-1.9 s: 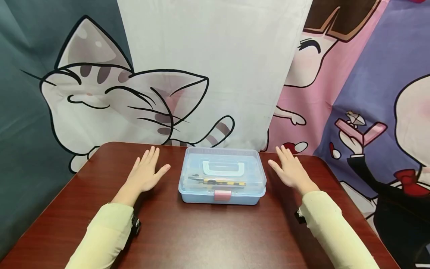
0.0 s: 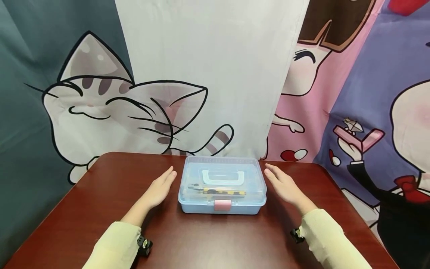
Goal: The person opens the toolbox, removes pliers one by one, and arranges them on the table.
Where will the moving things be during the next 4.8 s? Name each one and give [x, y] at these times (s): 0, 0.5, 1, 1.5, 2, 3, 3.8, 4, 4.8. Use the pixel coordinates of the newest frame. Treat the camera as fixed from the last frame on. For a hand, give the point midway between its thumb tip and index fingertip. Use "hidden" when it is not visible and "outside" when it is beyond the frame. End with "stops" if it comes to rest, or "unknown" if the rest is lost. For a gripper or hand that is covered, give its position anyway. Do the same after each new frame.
left hand: [172, 169] [181, 172] [186, 177] stops

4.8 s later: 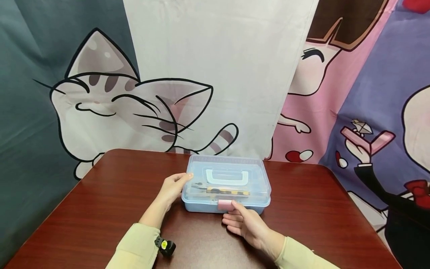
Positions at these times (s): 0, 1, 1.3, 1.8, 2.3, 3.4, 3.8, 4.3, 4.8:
right hand: [230, 208] [232, 207] [231, 208] [233, 212] [232, 214] [234, 214] [239, 212] [245, 203] [258, 184]

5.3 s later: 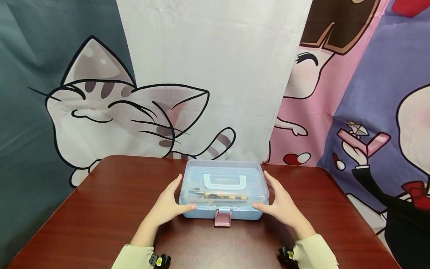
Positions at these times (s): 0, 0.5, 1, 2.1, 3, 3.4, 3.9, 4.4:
right hand: [258, 189] [258, 194] [257, 195] [256, 202] stops

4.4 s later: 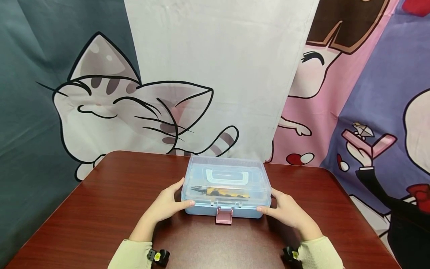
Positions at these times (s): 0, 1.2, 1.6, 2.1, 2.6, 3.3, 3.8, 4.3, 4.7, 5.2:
left hand: [188, 190] [189, 186] [188, 183] [188, 182] [187, 181] [186, 177] [187, 173] [187, 169] [187, 164] [188, 158]
right hand: [259, 199] [261, 194] [262, 190] [263, 189] [265, 186] [266, 181] [268, 179] [268, 172] [267, 168] [267, 163]

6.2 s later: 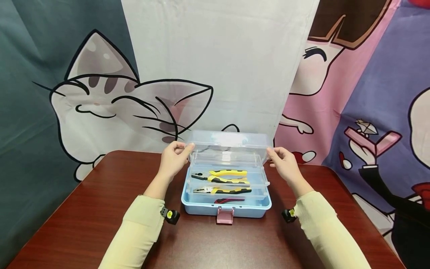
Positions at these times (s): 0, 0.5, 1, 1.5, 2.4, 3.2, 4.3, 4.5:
left hand: [189, 146] [190, 141] [191, 138] [187, 136] [185, 150] [185, 151] [183, 156] [183, 156]

